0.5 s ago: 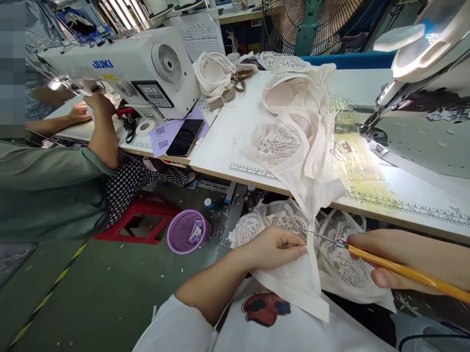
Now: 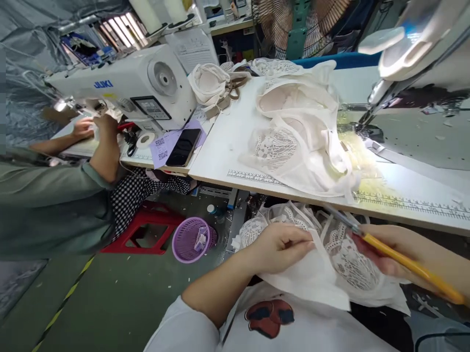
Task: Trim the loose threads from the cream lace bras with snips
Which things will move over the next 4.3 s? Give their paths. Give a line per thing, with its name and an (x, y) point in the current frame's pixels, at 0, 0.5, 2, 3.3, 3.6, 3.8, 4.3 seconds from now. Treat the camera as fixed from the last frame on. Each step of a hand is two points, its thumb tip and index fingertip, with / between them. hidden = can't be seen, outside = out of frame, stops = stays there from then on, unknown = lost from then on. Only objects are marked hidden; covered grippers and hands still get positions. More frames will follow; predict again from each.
orange and red handled scissors: (375, 242) (418, 263) (430, 292) (451, 294) (443, 311) (439, 318) (434, 314)
cream lace bra: (305, 272) (356, 279) (346, 270) (366, 279) (367, 275) (365, 274) (364, 274)
left hand: (315, 247)/(317, 261) (369, 256)/(369, 258) (370, 249)/(350, 246) (401, 264)/(385, 265) (401, 261)/(375, 258) (390, 257)/(377, 259) (389, 254)/(373, 256)
right hand: (368, 263)/(363, 259) (372, 263)/(379, 271) (386, 277)/(382, 271) (405, 277)/(407, 280) unknown

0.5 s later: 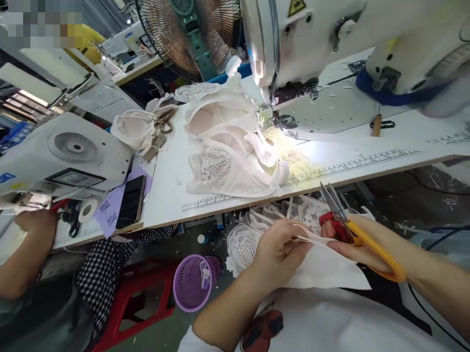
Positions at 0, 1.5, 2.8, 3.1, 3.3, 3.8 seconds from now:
orange and red handled scissors: (351, 227) (372, 245) (376, 245) (382, 260) (385, 266) (383, 263)
cream lace bra: (316, 266) (310, 258) (319, 262) (320, 257) stops
left hand: (310, 244)/(312, 245) (311, 235)/(302, 236) (336, 238)/(328, 244) (335, 235)/(320, 240) (329, 234)/(322, 240) (328, 231)/(319, 239)
right hand: (322, 244)/(332, 246) (338, 249)/(340, 241) (343, 248)/(349, 247) unknown

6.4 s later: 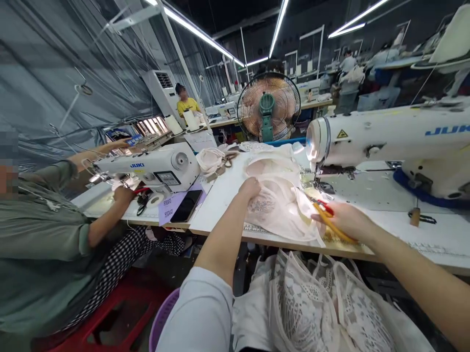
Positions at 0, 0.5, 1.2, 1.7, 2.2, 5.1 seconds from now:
orange and red handled scissors: (323, 212) (344, 240) (401, 316) (399, 308) hidden (418, 320)
cream lace bra: (275, 207) (268, 276) (308, 309) (306, 316) (298, 304) (345, 320)
left hand: (262, 183)/(261, 181) (203, 273)/(206, 275) (319, 263)/(310, 274) (321, 280)/(309, 294) (312, 271)/(306, 283) (353, 286)/(338, 276)

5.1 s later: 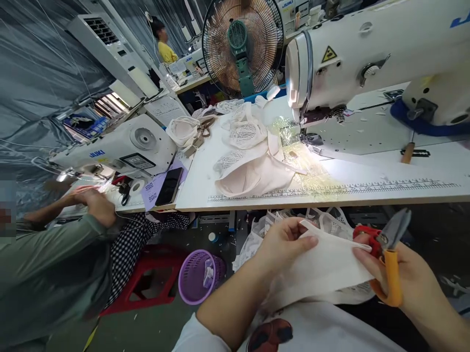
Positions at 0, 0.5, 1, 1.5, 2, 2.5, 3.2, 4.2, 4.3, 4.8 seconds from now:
orange and red handled scissors: (388, 254) (381, 258) (375, 262) (368, 266) (367, 254) (391, 239) (386, 224) (411, 251) (409, 254) (406, 255)
cream lace bra: (319, 269) (319, 267) (315, 268) (312, 270) (306, 265) (310, 273) (313, 268) (310, 266) (309, 267) (306, 270)
left hand: (328, 241)/(316, 232) (325, 238)/(314, 241) (322, 254)/(337, 244) (330, 242)/(325, 250) (319, 232)/(320, 240) (340, 232)/(332, 241) (337, 224)/(333, 240) (346, 225)/(339, 236) (344, 223)/(338, 235) (338, 221)/(334, 233)

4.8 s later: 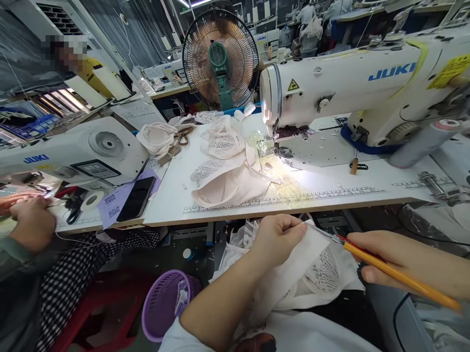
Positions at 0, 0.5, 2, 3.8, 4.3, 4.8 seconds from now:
orange and red handled scissors: (360, 253) (361, 253) (338, 245) (397, 239) (310, 199) (274, 183)
cream lace bra: (283, 279) (287, 277) (290, 266) (277, 252) (278, 262) (279, 276)
left hand: (308, 227)/(306, 239) (309, 227)/(307, 236) (298, 230)/(297, 234) (206, 268)/(209, 261) (293, 323)/(302, 310) (211, 191)/(207, 172)
right hand: (354, 273)/(358, 272) (356, 280)/(359, 272) (313, 243)/(320, 247) (337, 235)/(339, 245) unknown

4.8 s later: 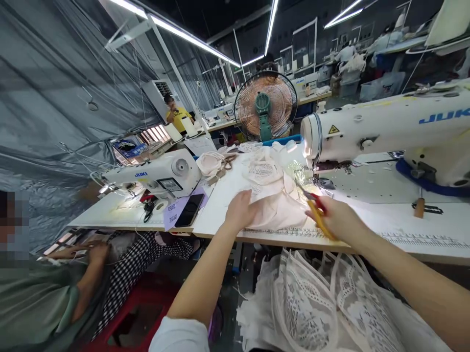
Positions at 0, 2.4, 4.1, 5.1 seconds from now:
orange and red handled scissors: (316, 210) (379, 281) outside (446, 324)
cream lace bra: (273, 205) (307, 321) outside (372, 313)
left hand: (252, 209)/(250, 193) (326, 295)/(319, 308) (385, 311)/(366, 309) (359, 277)/(349, 279)
right hand: (307, 212)/(312, 214) (375, 300)/(390, 308) (433, 349)/(428, 338) (398, 312)/(413, 329)

